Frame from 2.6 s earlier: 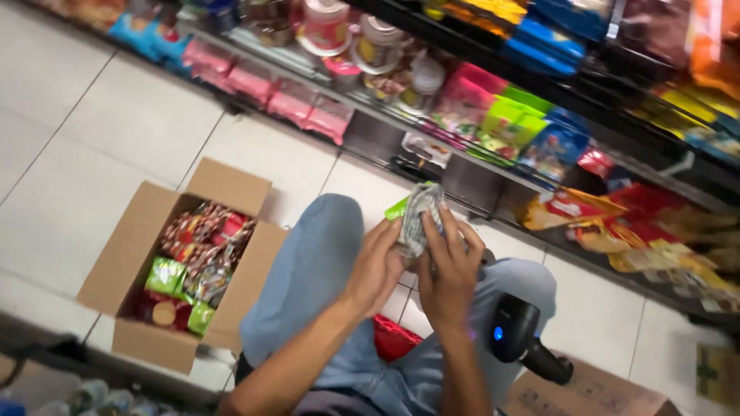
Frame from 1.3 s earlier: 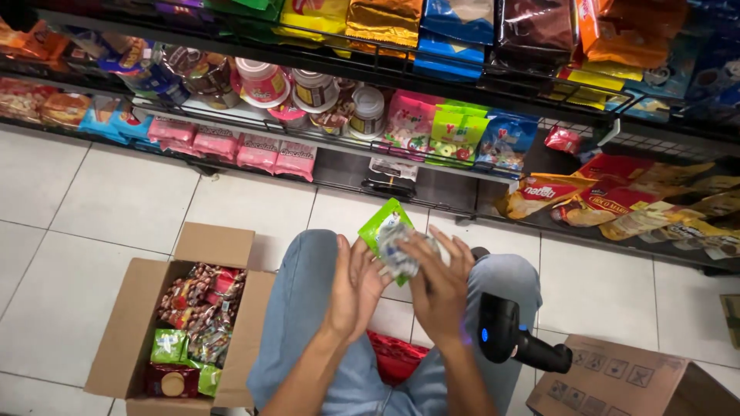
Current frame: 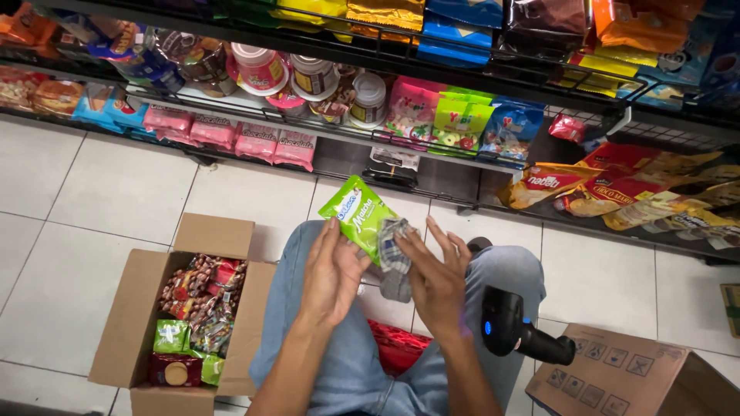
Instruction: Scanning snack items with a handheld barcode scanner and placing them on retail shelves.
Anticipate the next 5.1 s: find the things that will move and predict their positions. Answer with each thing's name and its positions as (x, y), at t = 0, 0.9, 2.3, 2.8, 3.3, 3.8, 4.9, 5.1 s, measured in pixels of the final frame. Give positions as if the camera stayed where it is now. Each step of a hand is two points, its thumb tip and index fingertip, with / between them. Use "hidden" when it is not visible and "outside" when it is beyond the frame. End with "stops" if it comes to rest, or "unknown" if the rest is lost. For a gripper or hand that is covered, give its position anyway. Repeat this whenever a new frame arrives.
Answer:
green matcha snack packet: (361, 217) (388, 250) (366, 241) (378, 266) (380, 248) (359, 240) (283, 228) (318, 221)
gray checkered cloth: (394, 254) (402, 236) (371, 271) (393, 238) (372, 251) (356, 271) (345, 276) (326, 293)
left hand: (333, 221)/(351, 208) (358, 251)/(381, 240) (350, 214)/(391, 198) (371, 229)/(410, 212) (358, 222)/(404, 203) (340, 211)/(383, 188) (261, 210)/(295, 192) (298, 200)/(331, 188)
right hand: (413, 260)/(399, 235) (415, 252)/(407, 219) (378, 293)/(360, 272) (400, 264)/(386, 234) (375, 281)/(361, 250) (363, 293)/(346, 270) (303, 325)/(302, 289) (376, 345)/(373, 283)

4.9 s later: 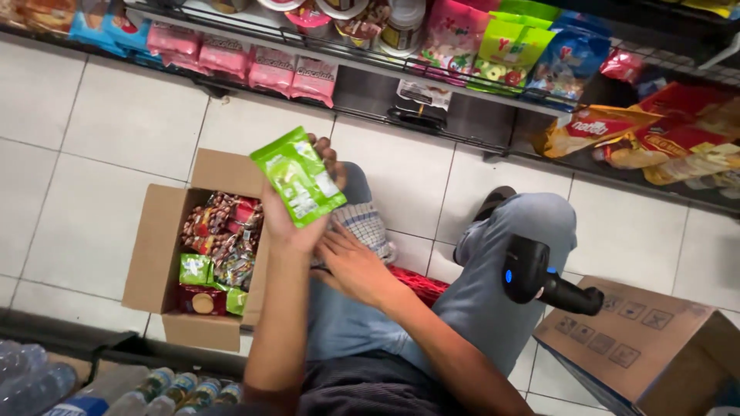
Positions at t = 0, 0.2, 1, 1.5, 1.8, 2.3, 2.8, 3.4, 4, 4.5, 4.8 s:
green matcha snack packet: (297, 177) (335, 171) (423, 165) (425, 169) (423, 169) (410, 166) (419, 108) hidden hidden hidden hidden
gray checkered cloth: (362, 231) (337, 248) stops
black handheld barcode scanner: (538, 275) (538, 275) (478, 269) (455, 266) (455, 266) (481, 273) (536, 286) outside hidden hidden hidden
left hand: (273, 156)/(310, 138) (314, 147)/(349, 135) (386, 125)/(452, 128) (387, 127)/(455, 132) (385, 127)/(452, 131) (374, 128)/(439, 127) (411, 116)/(402, 69) unknown
right hand: (317, 276)/(316, 241) (392, 303)/(392, 241) (458, 296)/(460, 288) (438, 290)/(446, 287) (439, 292)/(447, 286) (468, 303)/(494, 272) (537, 316)/(554, 254) unknown

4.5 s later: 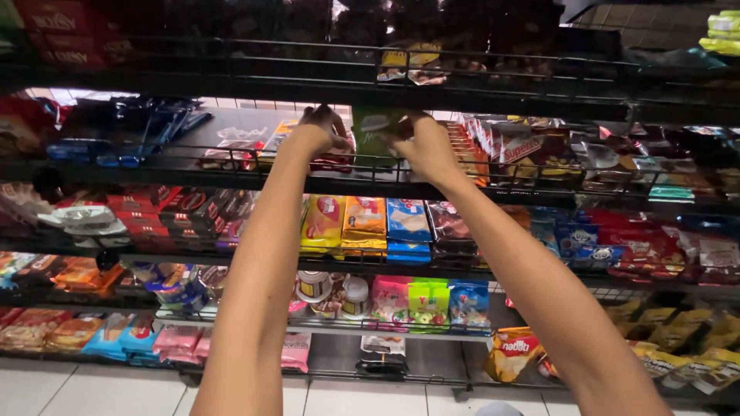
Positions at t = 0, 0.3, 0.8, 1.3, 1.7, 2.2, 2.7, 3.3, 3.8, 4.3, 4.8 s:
green matcha snack packet: (377, 134) (375, 136) (380, 154) (379, 160) (372, 159) (372, 159) hidden hidden hidden hidden hidden
green matcha snack packet: outside outside outside outside outside outside outside outside outside outside (375, 406)
gray checkered cloth: outside outside outside outside outside outside outside outside outside outside (386, 389)
left hand: (348, 151)/(342, 138) (349, 150)/(350, 140) (352, 150)/(353, 143) (359, 154)/(352, 143) (357, 150)/(350, 145) (316, 139)/(310, 133) outside outside outside outside outside/(389, 409)
right hand: (381, 139)/(389, 121) (378, 140)/(397, 112) (389, 148)/(405, 122) (381, 138)/(392, 155) (386, 137)/(391, 150) (361, 289)/(353, 280) outside outside outside outside/(380, 411) outside/(382, 399)

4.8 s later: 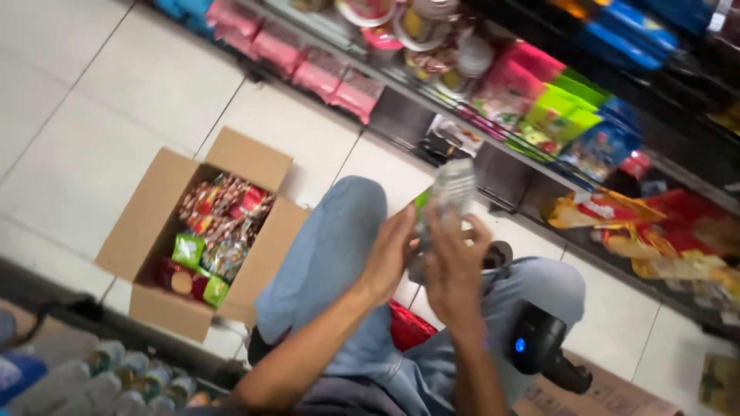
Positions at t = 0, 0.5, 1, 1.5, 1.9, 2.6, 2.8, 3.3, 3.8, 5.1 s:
green matcha snack packet: (422, 206) (464, 202) (441, 194) (440, 192) (443, 191) (436, 196) (425, 198) (437, 208) (434, 240) (434, 229)
gray checkered cloth: (449, 202) (485, 208) (505, 222) (514, 223) (519, 224) (514, 249) (512, 252) (498, 234) (525, 213) (520, 227)
left hand: (409, 210)/(433, 203) (401, 201)/(433, 194) (400, 202)/(436, 190) (394, 194)/(436, 179) (395, 194)/(438, 180) (434, 213)/(436, 184) (413, 193)/(416, 170) (438, 202)/(459, 178) (437, 216)/(468, 204) (421, 210)/(450, 201)
right hand: (429, 245)/(436, 205) (430, 245)/(439, 207) (437, 238)/(447, 202) (434, 242)/(448, 204) (435, 244)/(450, 206) (444, 240)/(466, 202) (467, 242)/(489, 209) (430, 262)/(434, 232) (443, 243)/(463, 206) (436, 240)/(449, 203)

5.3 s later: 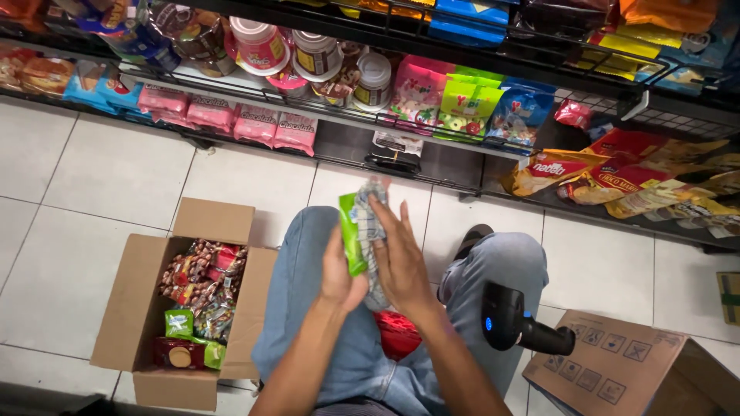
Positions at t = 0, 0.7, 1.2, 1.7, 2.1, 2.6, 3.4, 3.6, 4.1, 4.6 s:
green matcha snack packet: (354, 233) (257, 208) (338, 190) (388, 183) (392, 188) (374, 195) (537, 263) (603, 167) hidden hidden
gray checkered cloth: (372, 229) (317, 273) stops
black handheld barcode scanner: (515, 321) (515, 321) (509, 307) (452, 290) (442, 282) (516, 293) (531, 279) stops
left hand: (345, 213)/(372, 187) (216, 205)/(264, 157) (321, 180)/(311, 166) (377, 185)/(367, 161) (380, 190)/(376, 168) (368, 181)/(375, 170) (564, 236)/(677, 176) (586, 95)/(685, 81) outside outside
right hand: (376, 238)/(373, 201) (298, 329)/(287, 289) (503, 347)/(530, 286) (451, 317)/(459, 291) (435, 308)/(442, 294) (517, 321)/(535, 279) (571, 249)/(595, 222) (649, 167)/(678, 129) unknown

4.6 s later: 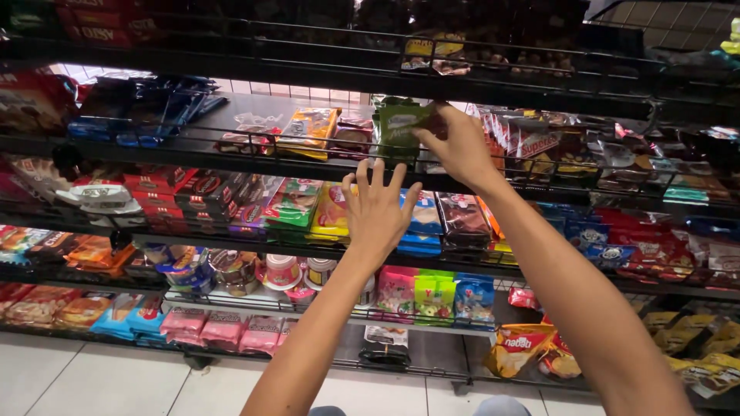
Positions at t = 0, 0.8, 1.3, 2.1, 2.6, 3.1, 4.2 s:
green matcha snack packet: (401, 127) (400, 130) (395, 148) hidden hidden hidden hidden
left hand: (419, 187)/(401, 164) (404, 201)/(397, 167) (380, 237)/(370, 204) outside outside outside outside
right hand: (415, 131)/(421, 118) (413, 135)/(423, 114) (407, 142)/(413, 140) outside outside outside outside/(377, 400)

